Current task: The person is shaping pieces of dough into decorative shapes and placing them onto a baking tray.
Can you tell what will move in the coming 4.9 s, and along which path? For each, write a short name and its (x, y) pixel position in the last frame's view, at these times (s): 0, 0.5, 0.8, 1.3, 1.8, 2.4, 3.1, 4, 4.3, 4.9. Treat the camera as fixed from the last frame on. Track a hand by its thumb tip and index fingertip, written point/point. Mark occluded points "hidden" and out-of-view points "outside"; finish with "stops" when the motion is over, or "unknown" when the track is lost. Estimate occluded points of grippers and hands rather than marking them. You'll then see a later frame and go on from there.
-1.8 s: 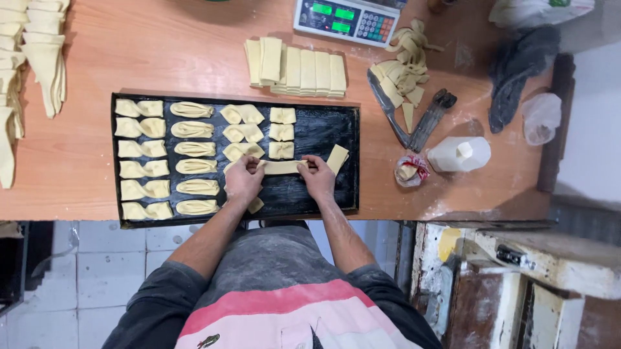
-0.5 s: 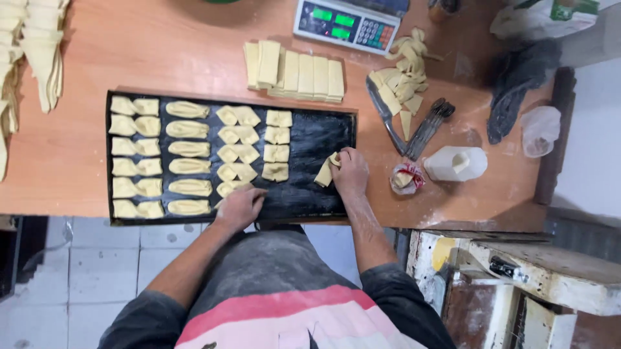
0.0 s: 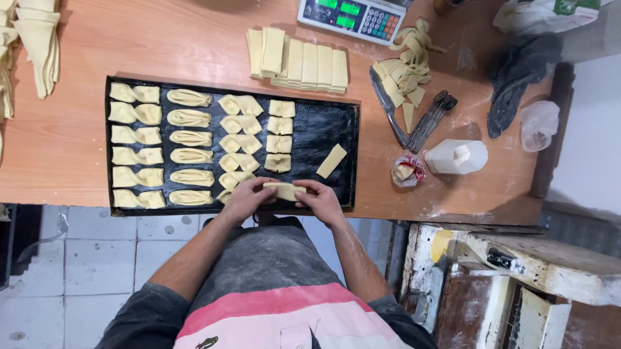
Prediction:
dough strip: (283, 191) (281, 177) (279, 175) (278, 176) (275, 174) (274, 173) (269, 175) (275, 178) stops
dough strip: (331, 161) (331, 161) (331, 161) (331, 161) (331, 161) (328, 157) (325, 156) (319, 170) (288, 204) (277, 197)
left hand: (274, 189)/(275, 181) (268, 178)/(261, 172) (265, 178)/(258, 174) (268, 179)/(260, 175) (266, 190)/(270, 179) (266, 197)/(267, 177) (264, 194)/(266, 189) (280, 193)/(273, 179) (281, 201)/(282, 187) (264, 193)/(259, 183)
right hand: (295, 194)/(295, 183) (296, 180)/(302, 170) (294, 179)/(298, 171) (289, 180)/(300, 172) (278, 191)/(275, 179) (328, 158)/(340, 145) (280, 183)/(275, 178) (315, 175)/(323, 163) (297, 200)/(298, 188) (292, 193)/(299, 184)

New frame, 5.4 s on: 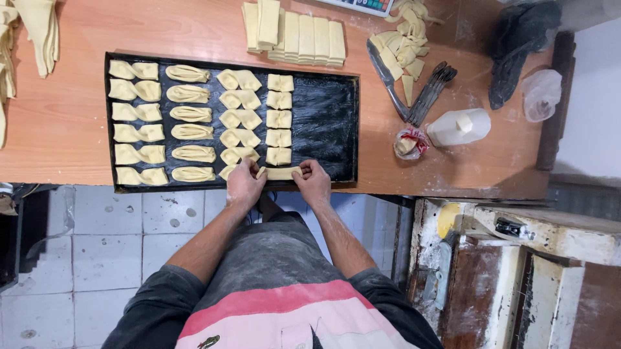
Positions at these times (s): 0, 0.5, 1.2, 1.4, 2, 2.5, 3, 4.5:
black baking tray: (233, 124) (233, 124) (233, 124) (233, 124) (236, 133) (178, 126) (180, 126) (190, 132)
kitchen knife: (386, 80) (386, 80) (386, 80) (386, 80) (386, 80) (386, 80) (386, 80) (412, 88)
dough strip: (279, 174) (277, 174) (276, 174) (277, 171) (227, 179) stops
left hand: (266, 175)/(258, 172) (272, 186)/(276, 178) (275, 187)/(277, 176) (272, 183)/(274, 177) (250, 196)/(252, 193) (181, 199)/(183, 204) (188, 199)/(190, 197) (242, 35)/outside
right hand: (293, 176)/(300, 168) (279, 185)/(280, 177) (282, 191)/(278, 177) (283, 190)/(280, 175) (354, 173)/(356, 170) (303, 185)/(307, 173) (305, 173)/(309, 164) (395, 132)/(395, 126)

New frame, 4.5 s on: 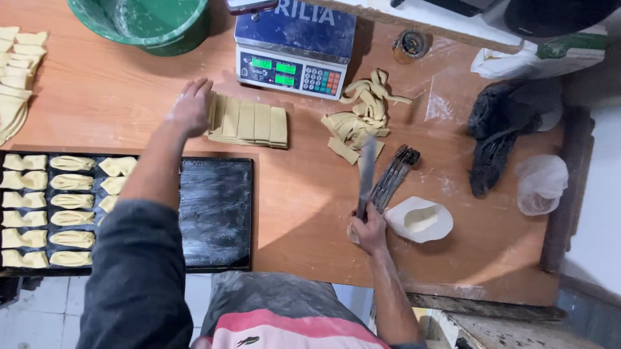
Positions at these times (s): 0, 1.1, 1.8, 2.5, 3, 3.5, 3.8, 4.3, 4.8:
kitchen knife: (366, 179) (343, 230) (358, 241) (324, 254) (310, 237) (307, 236) (322, 262) (322, 257) (310, 240)
dough strip: hidden (245, 176) (302, 172) (304, 221) (303, 218) (301, 218) (316, 218) (319, 191) (319, 191)
dough strip: hidden (261, 191) (296, 176) (296, 176) (296, 176) (296, 176) (296, 176) (291, 196) (291, 201)
left hand: (199, 120)/(206, 84) (257, 191)/(259, 174) (297, 188)/(300, 183) (301, 225)/(302, 218) (304, 208)/(303, 204) (304, 211)/(303, 206) (311, 217)/(316, 207) (291, 211)/(291, 210) (288, 196)/(283, 193)
right hand: (349, 222)/(352, 214) (328, 252)/(333, 261) (354, 250)/(350, 255) (323, 266)/(330, 239) (311, 262)/(310, 230) (314, 269)/(311, 237) (325, 282)/(326, 251) (324, 273)/(325, 245) (317, 259)/(310, 230)

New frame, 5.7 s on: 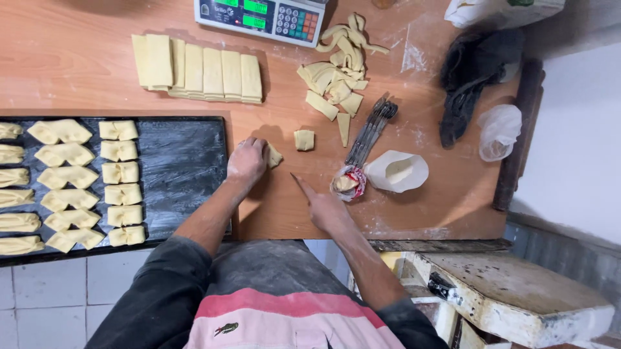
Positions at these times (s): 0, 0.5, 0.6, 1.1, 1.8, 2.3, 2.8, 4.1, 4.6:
kitchen knife: (303, 189) (294, 198) (294, 196) (292, 196) (295, 195) (294, 190) (292, 189) (285, 179) (281, 177)
dough strip: (273, 156) (291, 139) stops
dough strip: hidden hidden hidden (162, 58) (246, 110) (265, 112) (258, 113) (271, 93) (265, 102)
dough strip: hidden hidden hidden (170, 63) (250, 117) (261, 132) stops
left hand: (267, 149)/(264, 147) (221, 95)/(218, 86) (175, 79)/(175, 70) (168, 85)/(162, 76) (241, 129)/(245, 123) (261, 130)/(255, 125) (263, 133)/(263, 133) (267, 120)/(271, 116) (270, 109)/(270, 105)
right hand: (313, 208)/(299, 180) (303, 217)/(297, 189) (302, 216)/(295, 188) (301, 214)/(296, 186) (304, 214)/(300, 185) (302, 209)/(300, 180) (301, 207)/(298, 178) (292, 200)/(290, 169) (287, 196)/(287, 168)

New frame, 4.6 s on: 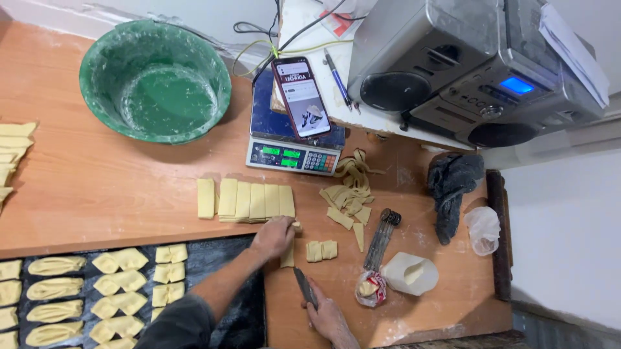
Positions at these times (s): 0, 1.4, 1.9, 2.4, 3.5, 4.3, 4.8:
kitchen knife: (306, 288) (319, 330) (307, 315) (323, 341) (321, 322) (298, 278) (323, 319)
dough strip: (294, 227) (306, 306) (303, 303) (305, 305) (328, 283) stops
dough strip: (287, 252) (287, 252) (287, 252) (287, 252) (292, 262) (293, 263) (297, 267)
left hand: (294, 227)/(292, 221) (295, 290)/(293, 285) (295, 290)/(293, 284) (296, 302)/(293, 288) (284, 251)/(280, 248) (282, 252)/(281, 249) (289, 265)/(281, 254)
right hand: (313, 308)/(310, 278) outside/(321, 321) (317, 347)/(309, 312) outside/(326, 333) (330, 344)/(323, 314) (308, 304)/(297, 272) (331, 339)/(326, 310)

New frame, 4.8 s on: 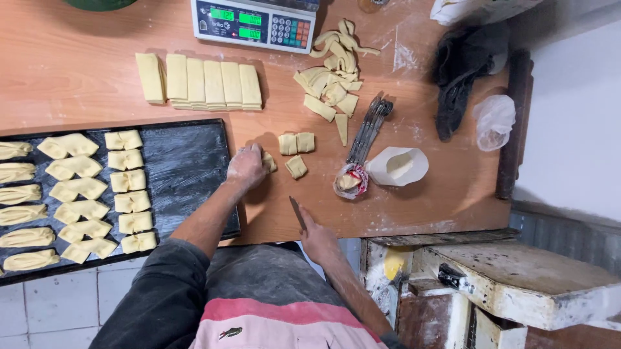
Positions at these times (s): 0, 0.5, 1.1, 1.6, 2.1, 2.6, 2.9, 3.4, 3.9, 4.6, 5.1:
kitchen knife: (299, 215) (297, 211) (290, 200) (296, 211) (297, 218) (268, 203) (267, 200) (293, 223) (295, 215) (295, 216) (299, 220)
dough strip: hidden (164, 91) (163, 89) (163, 88) (259, 181) (260, 182) (261, 184) (259, 184) (254, 158) stops
dough strip: hidden hidden hidden hidden (180, 87) (180, 87) (180, 87) (180, 87) (180, 87) (184, 93) (254, 165)
left hand: (266, 168)/(258, 157) (207, 113)/(204, 107) (165, 119)/(162, 99) (150, 85)/(147, 80) (264, 191)/(261, 179) (257, 178)/(255, 175) (259, 179)/(256, 176) (252, 184)/(256, 177) (195, 117)/(195, 114) (185, 99)/(183, 95) (253, 164)/(249, 156)
right hand: (306, 233)/(302, 208) (305, 230)/(300, 203) (299, 220)/(293, 194) (305, 231)/(299, 202) (304, 237)/(299, 210) (280, 230)/(269, 200) (279, 229)/(270, 199) (301, 243)/(296, 216) (301, 237)/(300, 209) (303, 236)/(299, 209) (306, 240)/(302, 213)

